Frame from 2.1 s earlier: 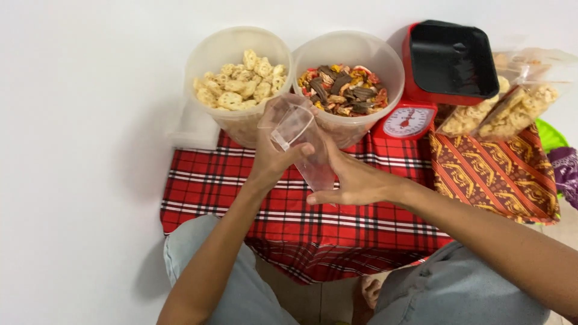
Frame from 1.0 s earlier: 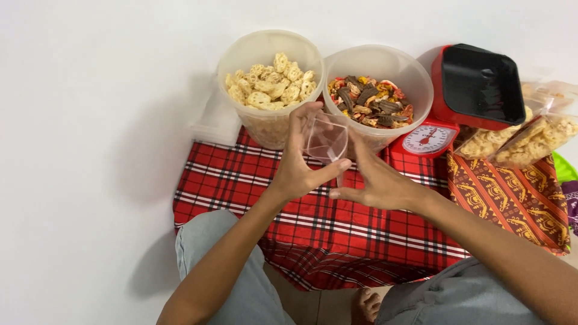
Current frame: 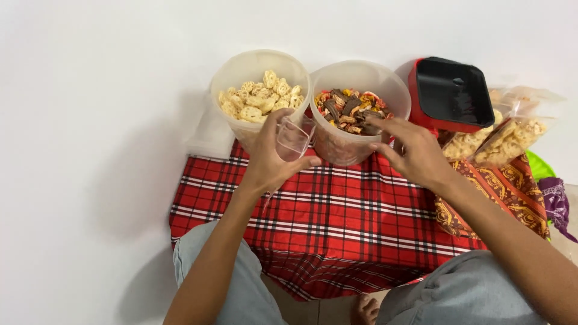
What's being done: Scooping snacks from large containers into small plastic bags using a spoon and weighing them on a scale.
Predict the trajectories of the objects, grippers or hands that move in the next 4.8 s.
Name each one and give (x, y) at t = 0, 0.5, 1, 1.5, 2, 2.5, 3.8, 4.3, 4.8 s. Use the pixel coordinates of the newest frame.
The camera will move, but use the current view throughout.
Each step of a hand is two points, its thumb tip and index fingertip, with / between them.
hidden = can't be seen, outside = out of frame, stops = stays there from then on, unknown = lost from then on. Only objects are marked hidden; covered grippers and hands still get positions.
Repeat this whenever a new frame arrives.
small clear plastic bag: (292, 141) (299, 144) (304, 151) (311, 150) (312, 147) (319, 152) (314, 148) (314, 145) (312, 142)
metal spoon: hidden hidden (373, 109) (374, 105) (384, 103) (363, 131) (386, 102) (385, 102) (374, 115)
left hand: (322, 160)/(295, 109) (323, 166)/(301, 121) (326, 164)/(305, 128) (333, 165)/(313, 128) (336, 164)/(311, 125) (340, 168)/(320, 124) (336, 164)/(313, 121) (338, 163)/(312, 117) (338, 162)/(311, 114)
right hand: (373, 141)/(370, 117) (376, 129)/(371, 125) (389, 97)/(387, 89) (398, 97)/(387, 96) (415, 96)/(406, 93) (388, 122)/(378, 118) (411, 94)/(399, 94) (413, 92)/(401, 93) (397, 102)/(386, 105)

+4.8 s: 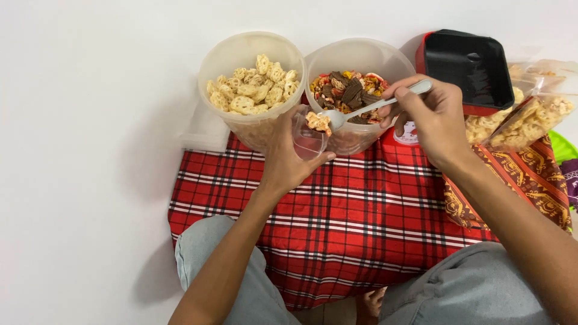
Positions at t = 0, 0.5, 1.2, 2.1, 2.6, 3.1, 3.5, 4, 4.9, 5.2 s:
small clear plastic bag: (307, 137) (310, 141) (326, 145) (336, 135) (318, 138) (315, 137) (314, 136) stops
metal spoon: (372, 107) (349, 121) (347, 143) (349, 132) (396, 72) (381, 90) (372, 102) (372, 97) (378, 91) (375, 96)
left hand: (335, 157)/(305, 107) (336, 163)/(309, 108) (341, 172)/(344, 121) (340, 140)/(332, 102) (346, 154)/(310, 107) (335, 152)/(311, 110) (331, 151)/(309, 115) stops
right hand: (396, 91)/(385, 94) (375, 115)/(362, 109) (352, 146)/(349, 146) (365, 127)/(365, 141) (436, 65)/(423, 61) (399, 81)/(389, 85) (403, 87)/(388, 91) (416, 79)/(401, 80) (399, 82)/(388, 84) (411, 80)/(395, 85)

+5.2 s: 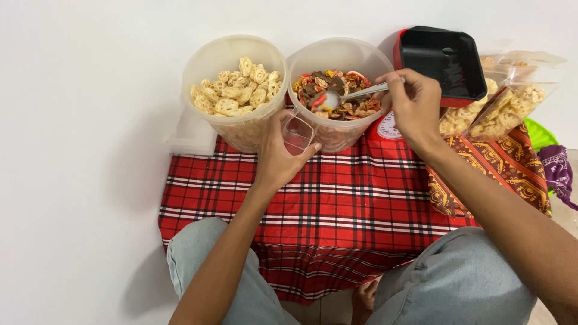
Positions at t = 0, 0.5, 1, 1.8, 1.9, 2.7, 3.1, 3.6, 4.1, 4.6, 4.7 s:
small clear plastic bag: (297, 135) (299, 138) (299, 137) (308, 146) (312, 148) (304, 130) (308, 123) (322, 132) (315, 134) (311, 117) (313, 114)
metal spoon: (358, 93) (363, 88) (356, 93) (363, 102) (360, 95) (382, 76) (353, 82) (343, 114) (338, 120) (375, 79) (371, 76)
left hand: (318, 148)/(291, 114) (322, 149)/(296, 116) (322, 147)/(299, 116) (327, 158)/(308, 127) (331, 163)/(312, 128) (330, 135)/(295, 109) (338, 134)/(300, 99) (346, 148)/(316, 96) (333, 153)/(314, 101) (328, 139)/(310, 100) (328, 135)/(312, 96)
right hand: (390, 76)/(376, 82) (405, 72)/(389, 76) (399, 71)/(382, 76) (374, 82)/(367, 89) (387, 75)/(373, 86) (428, 54)/(410, 61) (399, 65)/(387, 69) (355, 111)/(350, 107) (361, 112)/(348, 113) (390, 64)/(386, 64) (381, 74)/(379, 73)

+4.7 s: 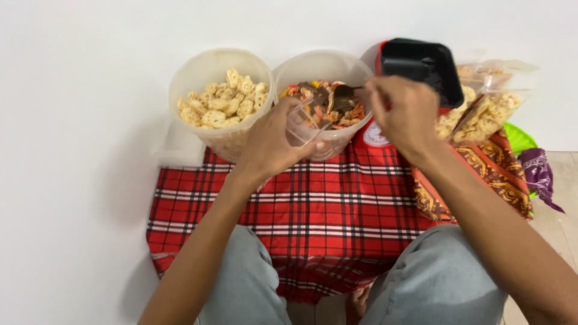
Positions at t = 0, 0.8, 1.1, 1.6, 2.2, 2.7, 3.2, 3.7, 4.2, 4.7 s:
small clear plastic bag: (303, 127) (287, 134) (287, 136) (284, 134) (292, 139) (292, 144) (287, 142) stops
metal spoon: (359, 88) (351, 90) (353, 81) (338, 89) (332, 95) (336, 97) (342, 93) (350, 82) (347, 75) (349, 95)
left hand: (318, 148)/(300, 110) (309, 152)/(286, 116) (313, 151)/(287, 120) (313, 142)/(280, 109) (316, 149)/(285, 115) (314, 161)/(287, 128) (312, 160)/(286, 124) (312, 152)/(282, 115) (315, 148)/(283, 108) (315, 152)/(286, 116)
right hand: (368, 85)/(367, 84) (382, 77)/(367, 78) (393, 66)/(379, 67) (382, 82)/(370, 76) (359, 89)/(348, 83) (359, 85)/(349, 89) (376, 79)/(365, 79) (393, 69)/(381, 68) (394, 69)/(384, 62) (369, 80)/(362, 84)

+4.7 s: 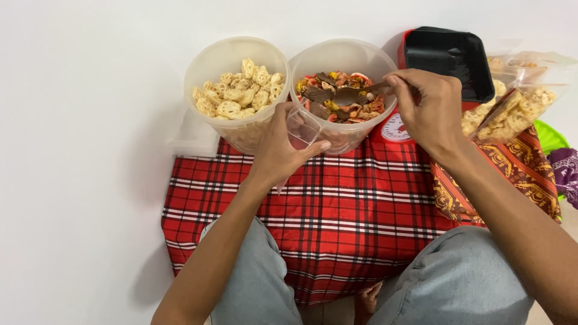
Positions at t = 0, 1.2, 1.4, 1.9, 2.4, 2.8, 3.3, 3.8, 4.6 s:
small clear plastic bag: (302, 132) (298, 128) (295, 126) (295, 127) (297, 129) (298, 128) (294, 127) (309, 123) (326, 143)
metal spoon: (368, 89) (361, 102) (365, 90) (369, 85) (371, 77) (361, 86) (347, 88) (349, 102) (345, 144)
left hand: (330, 147)/(302, 109) (325, 145)/(297, 105) (324, 140)/(294, 102) (323, 142)/(292, 104) (325, 144)/(293, 105) (328, 139)/(295, 101) (325, 136)/(288, 96) (338, 150)/(308, 99) (349, 160)/(334, 116)
right hand: (391, 74)/(383, 77) (395, 80)/(381, 85) (407, 73)/(392, 74) (411, 70)/(397, 72) (421, 63)/(405, 65) (406, 74)/(389, 75) (402, 79)/(384, 78) (390, 96)/(384, 94) (340, 146)/(347, 148)

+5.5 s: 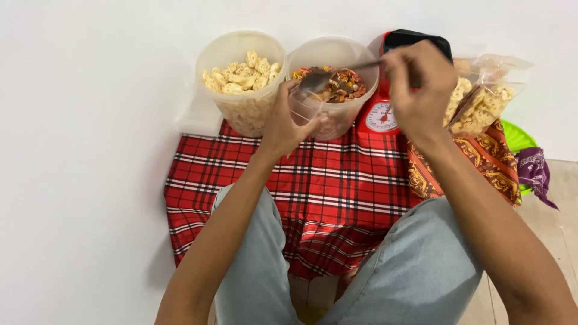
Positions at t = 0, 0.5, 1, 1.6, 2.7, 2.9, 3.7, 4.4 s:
small clear plastic bag: (304, 107) (301, 117) (299, 112) (290, 110) (291, 109) (298, 110) (284, 113) (298, 105)
metal spoon: (348, 70) (344, 72) (341, 75) (341, 73) (352, 62) (344, 75) (351, 80) (367, 58)
left hand: (327, 120)/(305, 84) (318, 131)/(303, 101) (318, 127)/(296, 99) (310, 125)/(287, 97) (317, 122)/(288, 94) (321, 122)/(291, 93) (318, 108)/(291, 81) (324, 111)/(297, 84)
right hand: (386, 51)/(382, 60) (369, 62)/(371, 67) (355, 63)/(349, 67) (367, 64)/(357, 62) (369, 58)/(357, 55) (362, 68)/(351, 66) (377, 63)/(364, 66) (393, 47)/(382, 48)

